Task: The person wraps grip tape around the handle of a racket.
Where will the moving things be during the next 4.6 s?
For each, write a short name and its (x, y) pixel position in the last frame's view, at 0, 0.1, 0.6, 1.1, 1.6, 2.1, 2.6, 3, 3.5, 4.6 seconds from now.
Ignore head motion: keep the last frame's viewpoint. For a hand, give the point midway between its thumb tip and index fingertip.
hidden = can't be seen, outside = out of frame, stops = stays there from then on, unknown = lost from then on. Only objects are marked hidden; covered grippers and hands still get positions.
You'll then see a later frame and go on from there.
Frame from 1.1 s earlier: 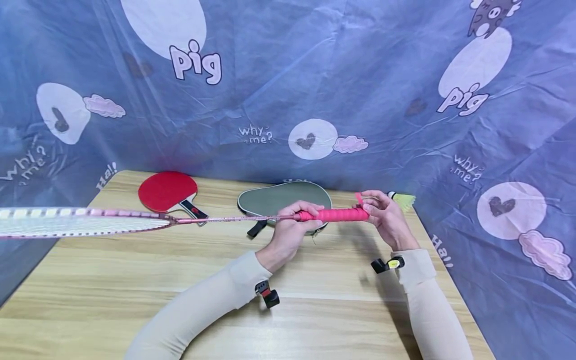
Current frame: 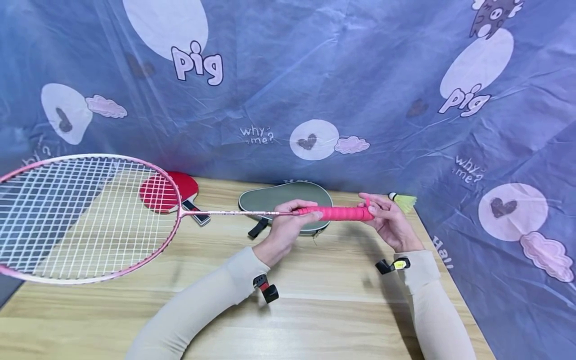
pink and white badminton racket: (212, 213) (212, 212) (215, 186) (218, 169) (215, 174) (217, 169) (215, 168) (216, 176) (216, 199) (211, 255)
pink grip tape: (343, 213) (342, 213) (334, 218) (326, 218) (326, 220) (326, 217) (325, 220) (328, 226) (332, 231) (325, 256)
left hand: (326, 211) (325, 211) (318, 209) (317, 206) (314, 209) (315, 204) (315, 205) (308, 208) (246, 201) (234, 257)
right hand: (371, 202) (370, 202) (360, 210) (350, 221) (350, 220) (350, 221) (354, 226) (358, 233) (365, 234) (357, 251)

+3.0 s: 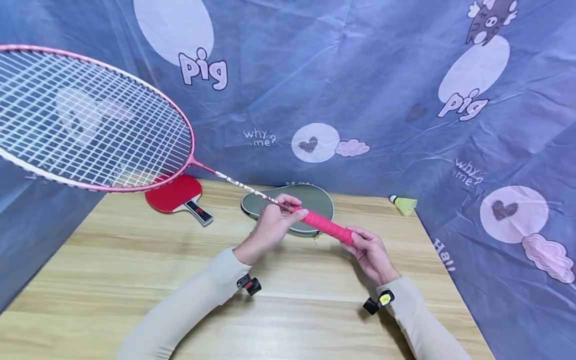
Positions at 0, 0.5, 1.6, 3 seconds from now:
pink and white badminton racket: (220, 175) (220, 197) (214, 251) (220, 255)
pink grip tape: (328, 227) (331, 231) (323, 256) (324, 261)
left hand: (308, 208) (249, 200) (235, 254) (231, 250)
right hand: (357, 234) (363, 236) (356, 252) (357, 258)

